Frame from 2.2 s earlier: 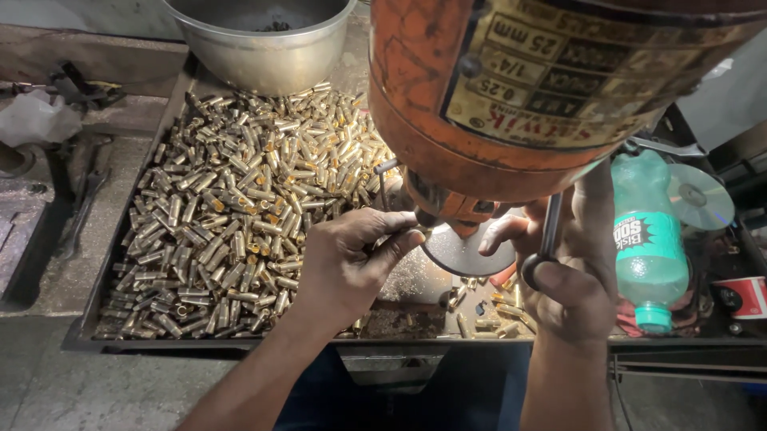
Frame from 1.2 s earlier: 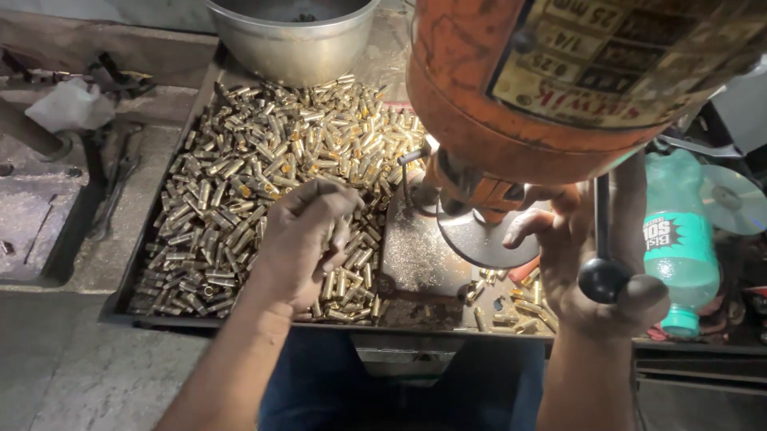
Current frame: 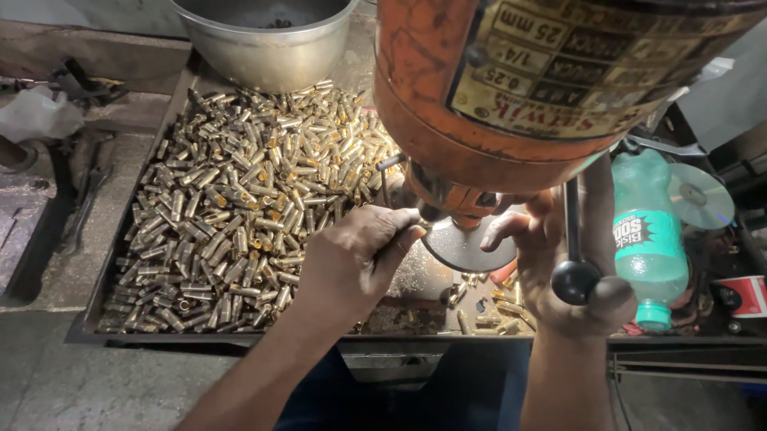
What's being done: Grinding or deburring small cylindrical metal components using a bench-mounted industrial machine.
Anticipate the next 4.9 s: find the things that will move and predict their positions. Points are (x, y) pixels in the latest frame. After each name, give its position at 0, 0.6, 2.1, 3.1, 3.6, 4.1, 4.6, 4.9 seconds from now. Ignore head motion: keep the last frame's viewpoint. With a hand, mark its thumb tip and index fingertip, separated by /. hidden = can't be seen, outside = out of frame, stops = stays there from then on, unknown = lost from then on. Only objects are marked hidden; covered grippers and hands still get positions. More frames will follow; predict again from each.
feed lever with black ball knob: (574, 260) (539, 241) (574, 257) (538, 238) (578, 257) (564, 256) (593, 256) (609, 269)
small brass cylinder: hidden hidden (412, 218) (426, 229) (419, 222) hidden hidden hidden
left hand: (417, 236)/(411, 217) (417, 239)/(410, 219) (397, 241)/(402, 223) (419, 234)/(417, 218) (409, 227)/(412, 207) outside/(268, 6) (298, 84)/(285, 37) (235, 169)/(222, 145)
right hand: (625, 287)/(585, 137) (520, 254)/(583, 133) (628, 288)/(582, 126) (520, 248)/(583, 127) (634, 288)/(591, 132) (617, 279)/(573, 140) (648, 280)/(599, 113) (659, 299)/(614, 133)

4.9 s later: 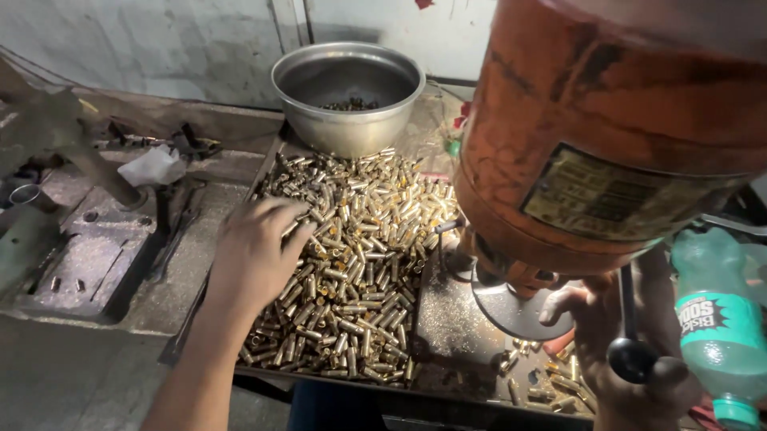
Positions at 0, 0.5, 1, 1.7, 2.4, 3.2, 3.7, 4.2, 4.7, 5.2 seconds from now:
feed lever with black ball knob: (629, 338) (606, 333) (610, 335) (598, 329) (578, 317) (566, 301) (606, 327) (606, 325) (607, 326) (583, 318)
small brass cylinder: hidden hidden (410, 290) (466, 283) (465, 287) (466, 288) (444, 269) hidden hidden hidden
small brass cylinder: hidden hidden hidden hidden hidden hidden hidden hidden (441, 278) (464, 283)
left hand: (312, 229)/(303, 209) (310, 256)/(312, 246) (409, 295)/(401, 290) (462, 292)/(456, 275) (461, 294)/(456, 276) (461, 294)/(456, 277) (430, 279)/(431, 264) (396, 275)/(387, 269) (442, 286)/(440, 270) (458, 290)/(455, 275)
right hand: (668, 366)/(632, 221) (646, 357)/(617, 224) (645, 358)/(619, 221) (615, 339)/(598, 227) (573, 323)/(590, 229) (561, 315)/(593, 223) (643, 355)/(605, 231) (645, 352)/(601, 235) (639, 351)/(611, 221) (587, 329)/(591, 218)

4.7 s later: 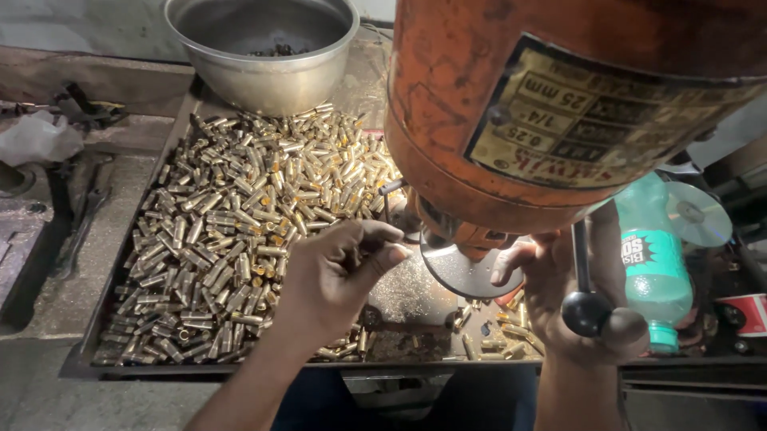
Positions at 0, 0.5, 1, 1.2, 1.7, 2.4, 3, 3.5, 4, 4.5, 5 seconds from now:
feed lever with black ball knob: (584, 291) (559, 284) (540, 269) (534, 261) (578, 288) (570, 285) (569, 286) (575, 289) (554, 281) (536, 262) (582, 290)
small brass cylinder: (399, 248) (425, 252) (423, 253) (422, 253) (413, 250) hidden hidden hidden hidden hidden hidden
small brass cylinder: hidden hidden hidden hidden hidden hidden hidden (407, 245) (426, 254) (424, 255) (346, 228)
left hand: (400, 256)/(397, 239) (418, 260)/(414, 243) (417, 261)/(413, 243) (417, 261)/(413, 243) (408, 259)/(409, 238) (317, 211)/(322, 218) (313, 223)/(315, 216) (400, 255)/(400, 235) (421, 263)/(413, 244) (421, 263)/(412, 245) (373, 229)/(370, 215)
right hand: (625, 322)/(584, 171) (567, 300)/(565, 169) (528, 279)/(565, 176) (531, 279)/(566, 172) (605, 312)/(584, 173) (596, 306)/(579, 181) (600, 307)/(571, 177) (612, 312)/(579, 172) (557, 296)/(564, 180) (529, 277)/(565, 173) (628, 319)/(578, 170)

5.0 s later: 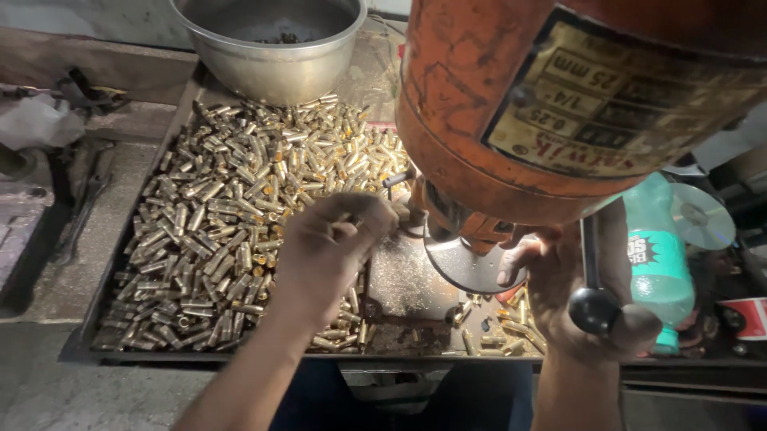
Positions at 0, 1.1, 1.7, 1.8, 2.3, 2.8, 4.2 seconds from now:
feed lever with black ball knob: (592, 287) (588, 286) (581, 283) (570, 280) (547, 265) (590, 284) (590, 280)
small brass cylinder: hidden (362, 200) (427, 243) (428, 243) (429, 247) (419, 241) hidden
left hand: (378, 221)/(375, 207) (360, 208)/(355, 196) (420, 253)/(421, 233) (422, 254)/(421, 235) (424, 255)/(423, 236) (418, 247)/(420, 229) (406, 237)/(414, 239)
right hand: (642, 318)/(590, 165) (639, 321)/(583, 166) (613, 305)/(576, 167) (583, 297)/(574, 160) (540, 273)/(560, 180) (650, 315)/(566, 177) (687, 365)/(524, 241)

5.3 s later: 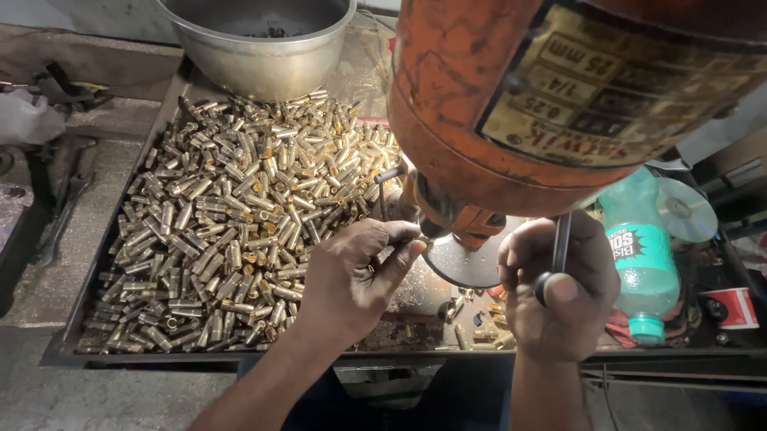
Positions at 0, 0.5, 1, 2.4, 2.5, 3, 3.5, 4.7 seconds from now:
feed lever with black ball knob: (557, 271) (544, 248) (592, 275) (586, 275) (586, 274) (552, 265) (542, 241) (588, 277)
small brass cylinder: (424, 242) (424, 245) (329, 225) hidden hidden hidden hidden hidden
left hand: (418, 250)/(413, 232) (417, 253)/(413, 234) (367, 223)/(366, 214) (413, 246)/(417, 225) (417, 246)/(416, 225) (420, 246)/(414, 228) (419, 247)/(414, 230) (348, 235)/(349, 231)
right hand: (572, 277)/(549, 218) (536, 256)/(526, 239) (637, 368)/(524, 246) (650, 357)/(517, 231) (659, 359)/(522, 233) (569, 275)/(539, 213) (541, 257)/(527, 249) (647, 339)/(538, 209)

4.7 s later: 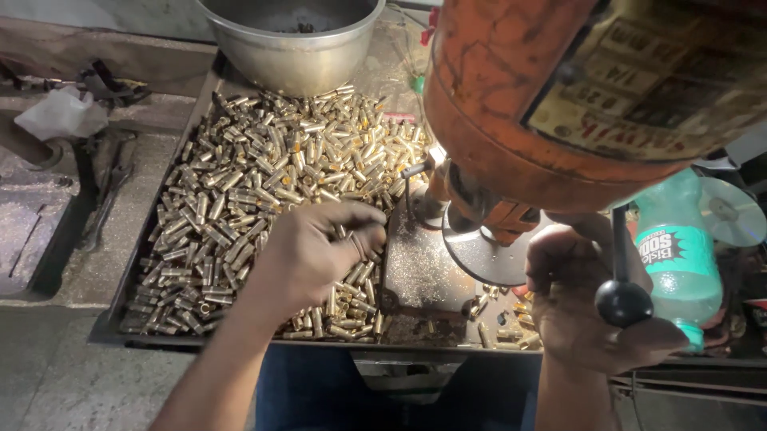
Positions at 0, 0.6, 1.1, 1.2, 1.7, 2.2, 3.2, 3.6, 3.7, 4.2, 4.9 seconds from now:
feed lever with black ball knob: (622, 280) (620, 279) (603, 276) (589, 268) (576, 248) (620, 280) (616, 277) (616, 278) (614, 278) (578, 257) (621, 278)
small brass cylinder: (358, 245) (406, 230) (449, 235) (448, 236) (448, 238) (439, 230) hidden hidden hidden hidden hidden
small brass cylinder: hidden hidden hidden hidden hidden hidden (383, 242) (443, 233) (445, 235) (447, 239) (350, 221)
left hand: (369, 229)/(370, 225) (420, 242)/(419, 229) (444, 244)/(438, 226) (443, 244)/(437, 225) (444, 244)/(439, 226) (426, 236)/(427, 219) (383, 258)/(388, 236) (441, 248)/(439, 227) (442, 246)/(438, 225) (444, 245)/(439, 225) (386, 219)/(386, 210)
right hand: (688, 349)/(568, 207) (690, 360)/(560, 210) (629, 296)/(575, 203) (606, 288)/(574, 209) (570, 268)/(559, 229) (687, 344)/(575, 196) (673, 346)/(568, 202) (682, 344)/(569, 192) (680, 340)/(573, 189) (575, 271)/(569, 213) (680, 345)/(600, 187)

